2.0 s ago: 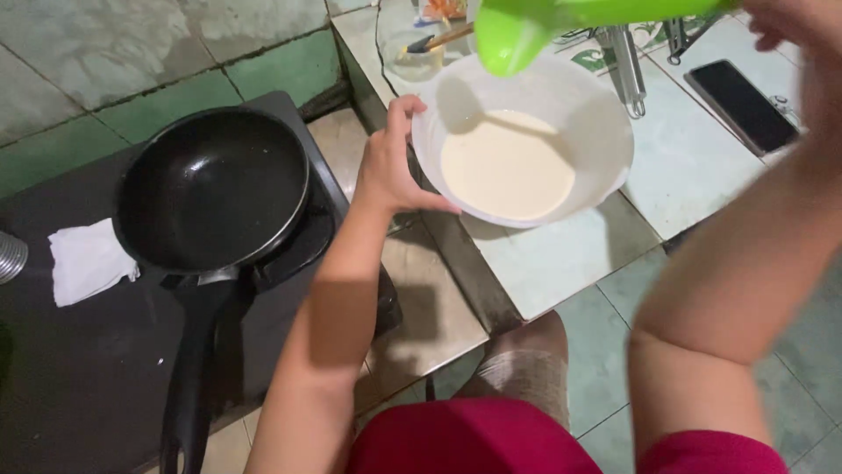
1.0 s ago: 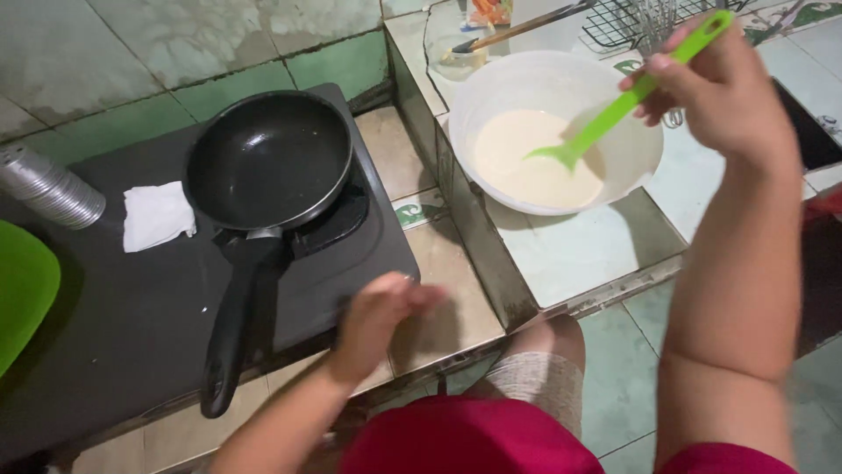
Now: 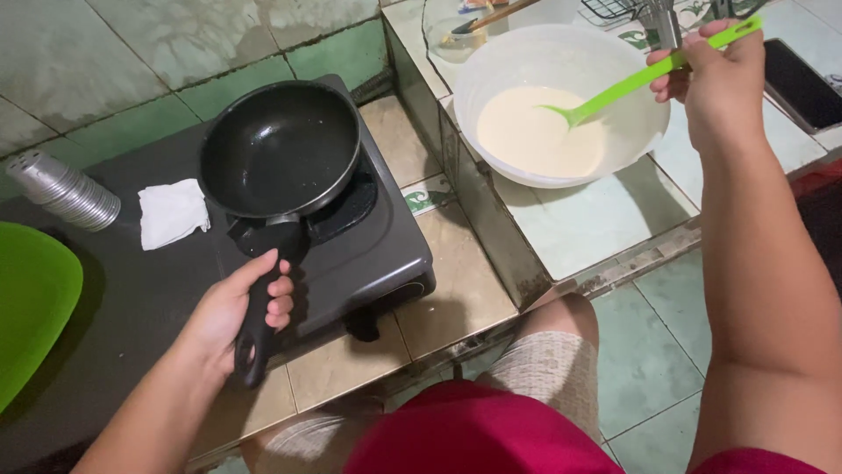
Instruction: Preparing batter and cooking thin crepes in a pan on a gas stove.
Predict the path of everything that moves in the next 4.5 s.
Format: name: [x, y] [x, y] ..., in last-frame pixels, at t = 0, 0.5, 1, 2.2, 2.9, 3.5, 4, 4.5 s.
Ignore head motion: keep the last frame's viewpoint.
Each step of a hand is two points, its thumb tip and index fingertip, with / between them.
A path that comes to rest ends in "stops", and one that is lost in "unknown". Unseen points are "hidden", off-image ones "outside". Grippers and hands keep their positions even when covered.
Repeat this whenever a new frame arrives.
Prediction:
green plastic ladle: [631, 84] [622, 78] [608, 68] [590, 86] [578, 59] [571, 49] [438, 79] [348, 71]
black frying pan: [280, 163] [302, 156] [339, 174] [362, 181] [364, 184] [364, 185] [358, 188] [327, 167]
left hand: [266, 254]/[284, 270] [275, 273]/[286, 289] [298, 287]/[308, 305] [315, 290]/[329, 310] [319, 288]/[329, 307] [321, 291]/[328, 311] [319, 295]/[326, 317] [300, 312]/[309, 331]
right hand: [696, 42]/[707, 31] [703, 39]/[718, 27] [694, 25]/[701, 14] [669, 34]/[675, 26] outside/[665, 9] outside outside/[488, 5] [386, 3]/[379, 21]

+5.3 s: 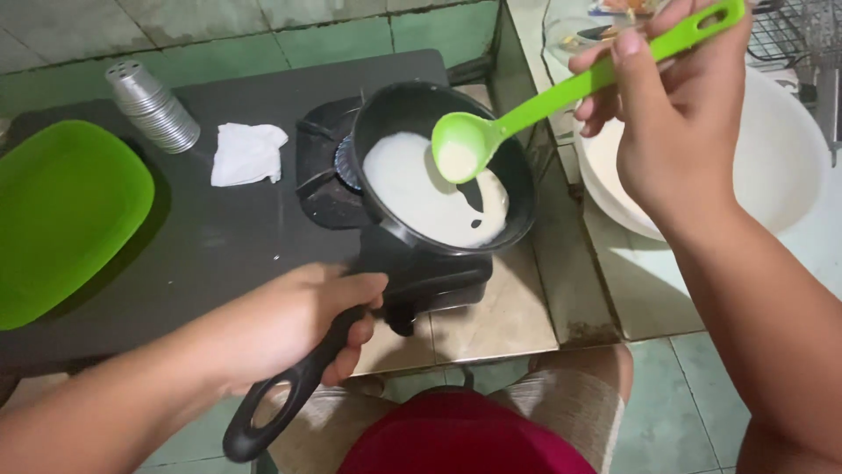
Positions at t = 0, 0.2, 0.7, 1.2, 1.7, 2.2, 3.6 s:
green plastic ladle: [559, 96] [573, 99] [530, 75] [540, 5] [585, 42] [578, 82] [455, 40]
black frying pan: [437, 180] [450, 176] [427, 165] [409, 126] [421, 122] [422, 144] [414, 103]
left hand: [383, 278]/[368, 315] [371, 282]/[367, 314] [366, 284]/[381, 305] [376, 304]/[375, 330] [372, 276]/[358, 305] [351, 263]/[357, 293] [404, 287]/[409, 294]
right hand: [632, 46]/[664, 39] [623, 59]/[658, 50] [569, 44]/[605, 29] outside [706, 23]/[675, 30] [655, 57]/[691, 53] [709, 15]/[627, 39]

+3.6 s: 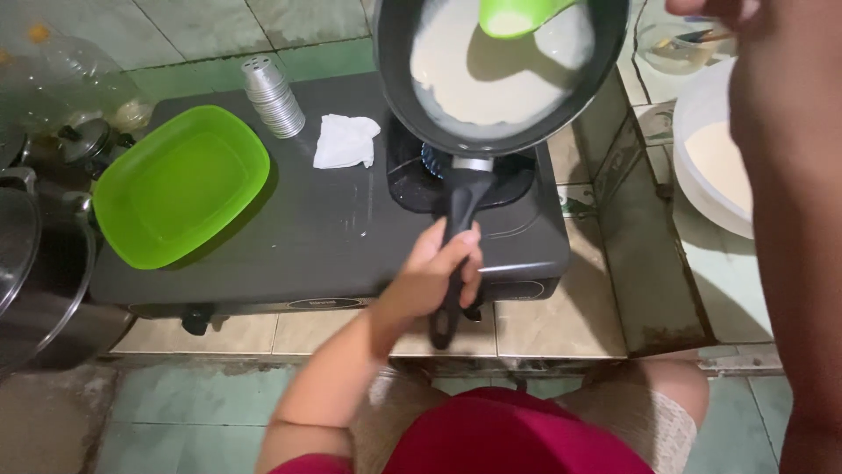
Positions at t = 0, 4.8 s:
green plastic ladle: [539, 11] outside
black frying pan: [497, 68] [442, 127]
left hand: [472, 232]/[475, 242] [628, 239]/[633, 213]
right hand: outside/[697, 3] outside

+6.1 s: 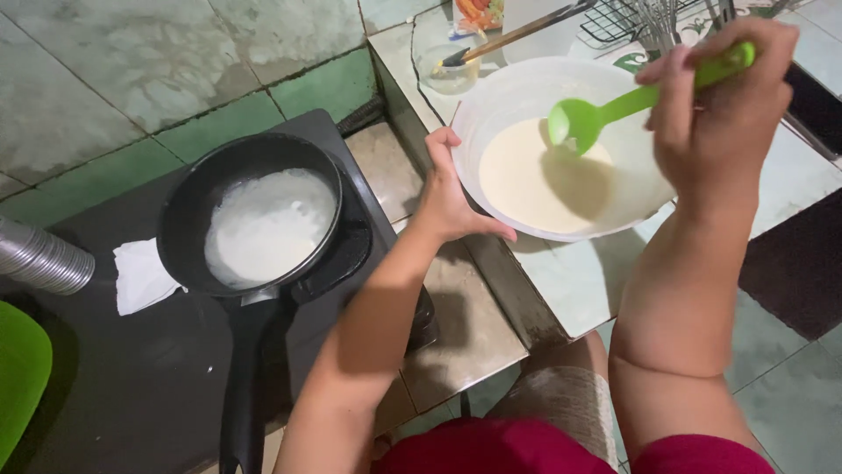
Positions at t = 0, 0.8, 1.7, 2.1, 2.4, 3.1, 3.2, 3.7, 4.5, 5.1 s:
green plastic ladle: [631, 103] [549, 109] [617, 98] [591, 86] [549, 112] [594, 88] [581, 84] [537, 91] [555, 78] [540, 89]
white plastic mixing bowl: [563, 149] [551, 151] [556, 144] [558, 141] [548, 146] [525, 141] [523, 139] [528, 131] [536, 137] [528, 137]
left hand: [515, 232]/[454, 136] [519, 230]/[463, 146] [501, 227]/[451, 135] [489, 190]/[456, 131] [467, 180]/[445, 126] [424, 167]/[407, 121] [424, 165]/[405, 120] [435, 160]/[419, 117] [446, 155]/[432, 112] [411, 146]/[408, 143]
right hand: [687, 64]/[717, 50] [554, 106]/[577, 104] [636, 56]/[669, 52] [563, 92]/[585, 79] [568, 126]/[584, 106] [635, 35]/[675, 17] [619, 51]/[655, 41] [539, 103]/[558, 85] [602, 61]/[630, 50] [562, 82]/[600, 64]

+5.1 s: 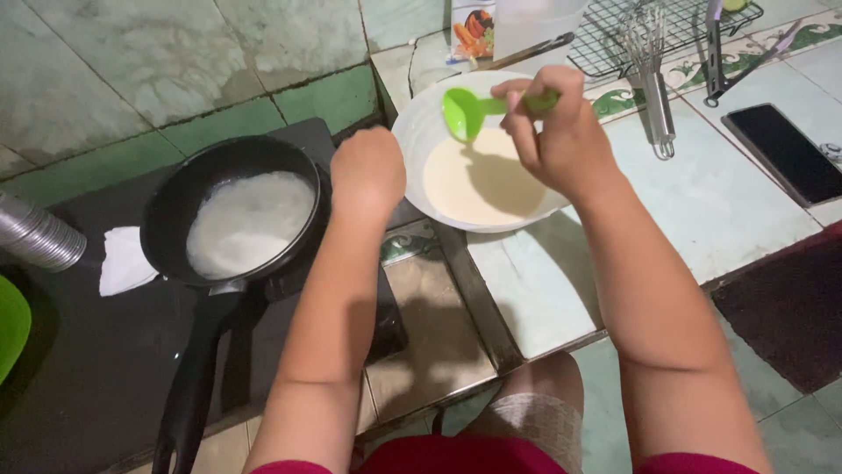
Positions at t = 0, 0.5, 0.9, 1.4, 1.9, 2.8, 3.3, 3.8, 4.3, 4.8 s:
green plastic ladle: [492, 107] [500, 135] [548, 112] [519, 114] [515, 128] [535, 127] [528, 107] [552, 114] [525, 112] [536, 133]
left hand: [384, 153]/[383, 150] [391, 143]/[385, 135] [391, 143]/[384, 133] [388, 141]/[383, 136] stops
right hand: [513, 102]/[543, 87] [549, 93]/[576, 75] [608, 67]/[640, 49] [541, 84]/[571, 67] [552, 64]/[540, 87] [567, 63]/[558, 84] [576, 53]/[567, 62] [607, 40]/[591, 73] [570, 71]/[570, 83] [569, 71]/[562, 90]

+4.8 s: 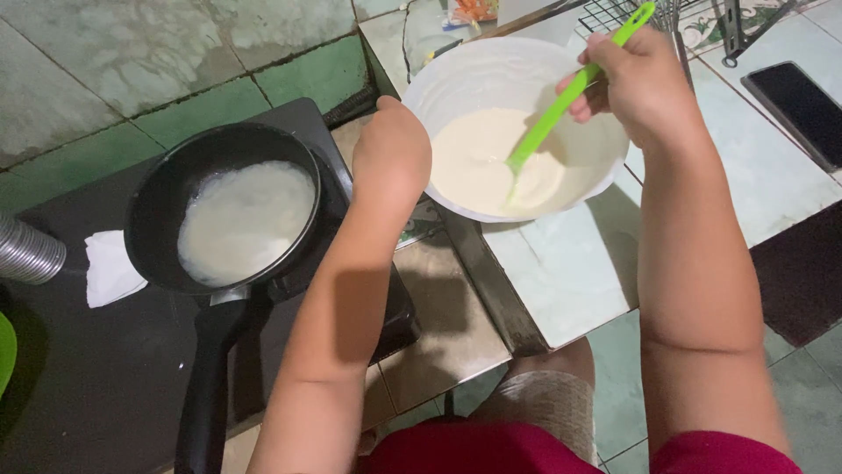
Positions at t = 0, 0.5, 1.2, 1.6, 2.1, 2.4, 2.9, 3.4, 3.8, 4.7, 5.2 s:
green plastic ladle: [560, 105] [565, 56] [554, 71] [568, 100] [549, 81] [590, 104] [569, 55] [609, 85] [556, 96] [522, 110] [516, 147]
right hand: [599, 34]/[589, 55] outside/[646, 12] [598, 23]/[615, 16] [600, 33]/[616, 23] [594, 36]/[605, 26] [620, 28]/[635, 29] [653, 3]/[640, 6] [655, 7]/[664, 10] [616, 25]/[623, 27] [510, 123]/[516, 114] [551, 132]/[567, 124]

